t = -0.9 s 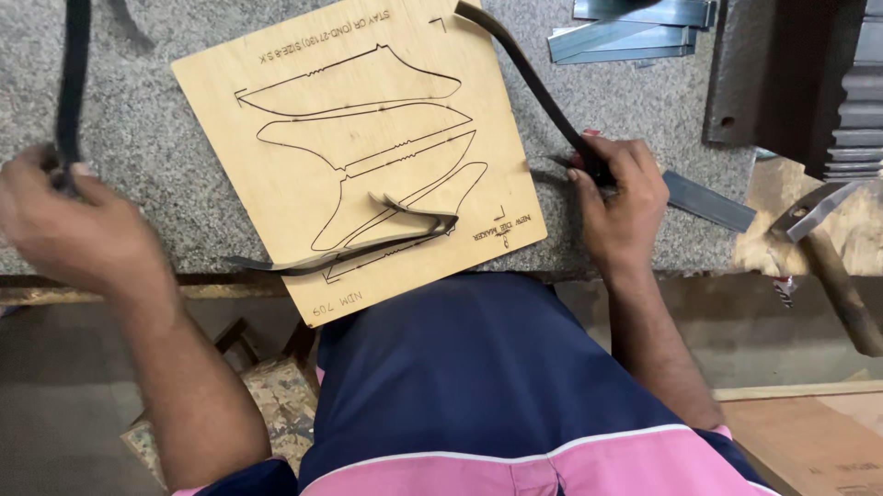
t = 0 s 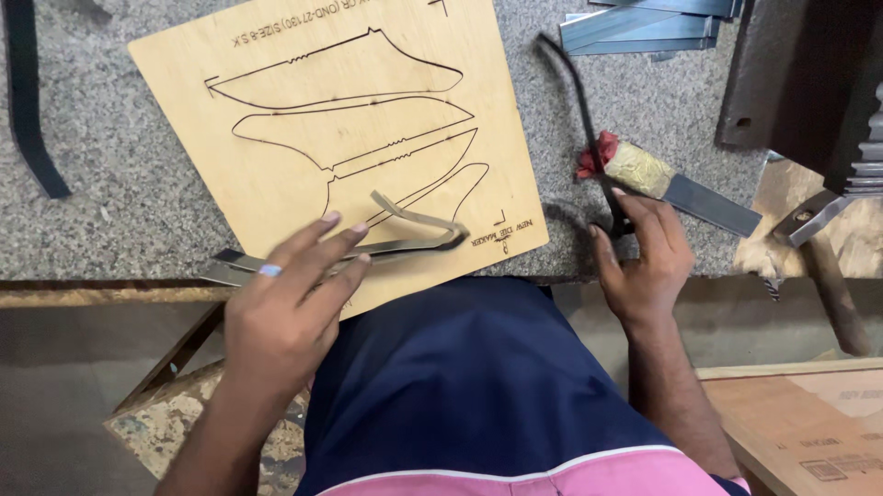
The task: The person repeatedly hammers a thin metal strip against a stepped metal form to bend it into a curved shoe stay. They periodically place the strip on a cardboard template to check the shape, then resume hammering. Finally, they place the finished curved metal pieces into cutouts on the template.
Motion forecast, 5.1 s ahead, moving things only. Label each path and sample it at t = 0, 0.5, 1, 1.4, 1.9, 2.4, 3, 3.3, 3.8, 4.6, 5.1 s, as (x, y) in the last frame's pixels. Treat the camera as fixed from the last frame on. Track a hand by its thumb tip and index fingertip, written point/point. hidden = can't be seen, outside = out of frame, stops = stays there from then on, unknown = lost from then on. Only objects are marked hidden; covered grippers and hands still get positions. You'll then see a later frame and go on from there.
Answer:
bent dark metal strip: (588, 127) (561, 87) stops
curved steel shoe stay strip: (375, 248) (382, 98) (401, 104) (406, 120) (417, 123) (441, 115) (393, 153) (393, 155) (417, 126) (418, 144) (411, 134)
left hand: (338, 277)/(358, 261) (338, 103)/(355, 90) (344, 96)/(364, 81) (344, 124)/(367, 96) (352, 130)/(369, 88) (352, 115)/(373, 59) (210, 175)/(232, 129) (219, 161)/(241, 121) (218, 89)/(221, 78) (246, 91)/(175, 6) (271, 125)/(254, 77)
right hand: (595, 227)/(619, 195) (607, 212)/(629, 186) (618, 167)/(635, 144) (515, 134)/(540, 75) (461, 110)/(464, 56) (476, 109)/(475, 57) (496, 122)/(494, 74) (506, 130)/(507, 84) (537, 118)/(544, 80) (564, 155)/(560, 109) (523, 123)/(530, 76)

